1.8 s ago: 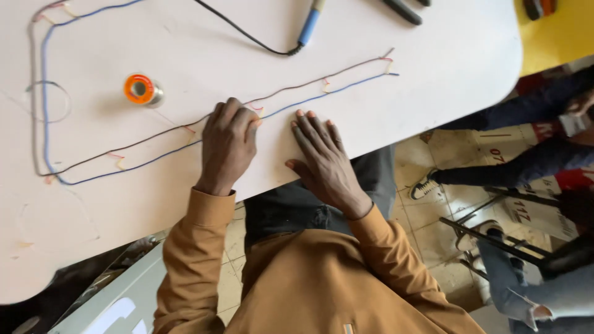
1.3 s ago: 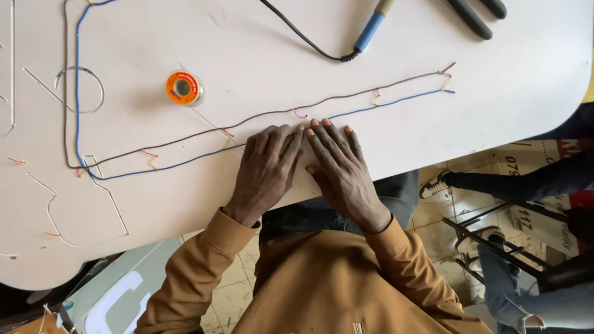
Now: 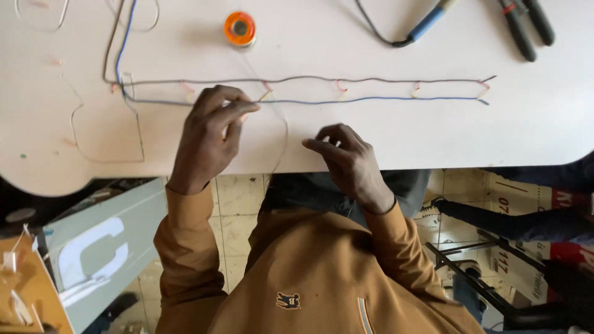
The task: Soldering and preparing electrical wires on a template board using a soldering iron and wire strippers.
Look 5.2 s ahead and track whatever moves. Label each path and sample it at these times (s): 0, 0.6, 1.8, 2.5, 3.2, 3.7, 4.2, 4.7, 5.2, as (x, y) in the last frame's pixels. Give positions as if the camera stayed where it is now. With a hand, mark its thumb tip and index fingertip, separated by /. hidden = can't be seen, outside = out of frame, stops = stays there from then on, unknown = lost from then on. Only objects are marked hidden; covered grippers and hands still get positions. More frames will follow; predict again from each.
blue-handled soldering iron: (442, 6) (442, 6) (442, 6) (491, 50) (428, 117) (420, 117) stops
left hand: (238, 114)/(258, 107) (274, 147)/(282, 132) (380, 77)/(391, 71) (331, 86)/(334, 79) (323, 106)/(320, 106) (322, 106)/(320, 108) stops
right hand: (323, 143)/(306, 145) (295, 129)/(292, 131) (448, 38)/(442, 15) (547, 11)/(573, 11) (459, 101)/(462, 110) (444, 101)/(453, 107) (438, 103)/(448, 109) stops

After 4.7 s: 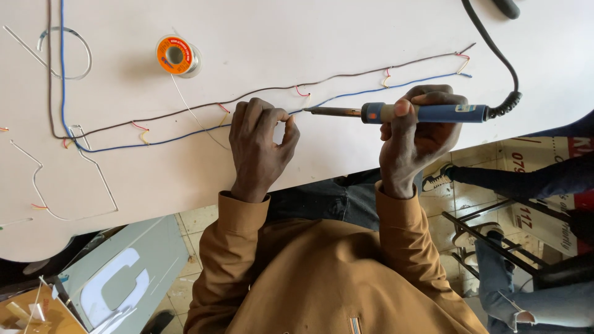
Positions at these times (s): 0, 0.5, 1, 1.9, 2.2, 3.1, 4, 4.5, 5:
blue-handled soldering iron: (389, 113) (386, 113) (383, 115) (380, 117) (381, 118) (380, 118) (377, 118) (373, 118) (387, 106)
left hand: (287, 117)/(285, 122) (287, 116)/(285, 122) (289, 116)/(286, 122) (291, 117)/(288, 123) (291, 117)/(287, 125) (289, 118)/(288, 125) (290, 116)/(288, 124) (288, 115)/(287, 123) (280, 103)/(284, 108)
right hand: (404, 100)/(418, 102) (401, 100)/(415, 103) (396, 104)/(414, 104) (395, 106)/(414, 105) (400, 108)/(419, 106) (395, 106)/(413, 106) (390, 109)/(408, 109) (381, 109)/(404, 113) (402, 99)/(424, 99)

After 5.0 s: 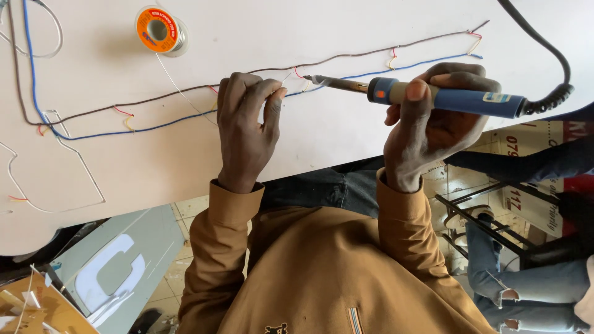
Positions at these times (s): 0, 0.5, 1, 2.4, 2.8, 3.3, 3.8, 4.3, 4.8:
blue-handled soldering iron: (399, 93) (380, 79) (377, 80) (378, 80) (386, 79) (384, 78) stops
left hand: (277, 87)/(281, 92) (278, 85)/(283, 86) (279, 83)/(286, 78) (281, 79)/(288, 76) (274, 83)/(283, 76) (273, 87)/(284, 85) (277, 83)/(285, 85) (278, 83)/(285, 85) (276, 83)/(286, 80)
right hand: (418, 86)/(440, 85) (396, 69)/(415, 72) (391, 71)/(411, 71) (395, 70)/(412, 73) (406, 69)/(423, 70) (401, 68)/(420, 70) (404, 69)/(423, 69) (402, 68)/(421, 68) (399, 67)/(415, 68)

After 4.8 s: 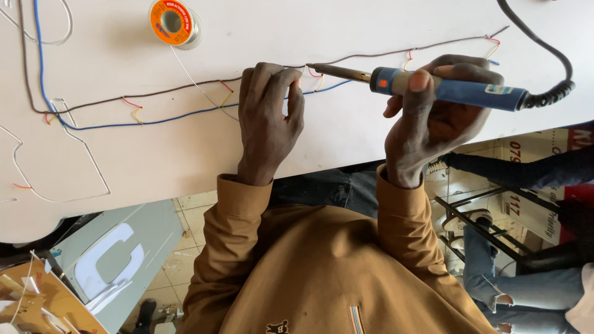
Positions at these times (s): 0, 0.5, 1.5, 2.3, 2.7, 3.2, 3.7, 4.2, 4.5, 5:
blue-handled soldering iron: (402, 83) (434, 78) (280, 80) outside outside outside outside outside outside outside
white cloth rag: hidden hidden outside outside outside (24, 17) outside outside outside outside
left hand: (290, 82)/(300, 79) (287, 77)/(292, 80) (164, 190)/(161, 184) outside outside outside outside outside outside outside
right hand: (423, 74)/(438, 75) (476, 70)/(480, 66) (324, 90)/(314, 85) outside outside outside outside outside outside outside

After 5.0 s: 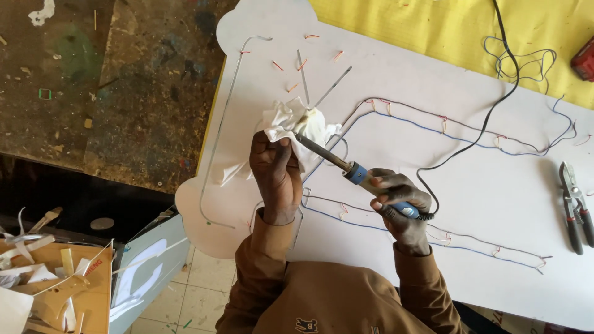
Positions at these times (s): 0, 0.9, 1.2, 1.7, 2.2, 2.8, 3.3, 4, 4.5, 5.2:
blue-handled soldering iron: (362, 177) (428, 186) (507, 199) (535, 236) outside outside (566, 198) (555, 204) stops
white cloth rag: (299, 132) (335, 116) outside (222, 69) (234, 56) stops
left hand: (284, 140)/(276, 137) (339, 134)/(324, 119) (221, 20)/outside (332, 150)/(333, 127) outside outside (539, 204)/(551, 187) (443, 247)/(454, 247) (410, 252)/(416, 253) (453, 272)/(458, 270)
right hand: (371, 206)/(382, 202) (454, 198)/(445, 190) (536, 214)/(526, 207) (566, 260)/(555, 248) outside (523, 317)/(521, 297) (543, 240)/(560, 232) (471, 260)/(474, 254) (467, 256)/(469, 248) (424, 274)/(425, 260)

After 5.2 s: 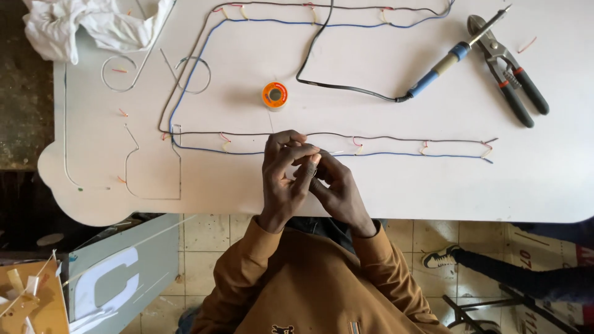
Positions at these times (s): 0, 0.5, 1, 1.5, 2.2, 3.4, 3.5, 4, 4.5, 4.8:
orange spool of solder wire: (275, 96) (275, 96) (275, 96) (268, 113) (312, 148) (123, 122) (141, 109) (134, 104) (77, 132) (83, 116)
left hand: (316, 154)/(318, 149) (296, 156)/(303, 131) (272, 116)/(273, 115) (283, 120)/(290, 98) (320, 162)/(317, 135) (116, 134)/(107, 113) (134, 120)/(127, 97) (131, 118)/(116, 92) (68, 145)/(57, 123) (69, 127)/(62, 105)
right hand: (299, 174)/(297, 156) (306, 176)/(304, 175) (415, 153)/(411, 157) (375, 173)/(372, 166) (302, 180)/(300, 154) (252, 178)/(240, 177) (267, 195)/(258, 185) (288, 184)/(310, 157) (312, 164)/(344, 148) (289, 162)/(325, 154)

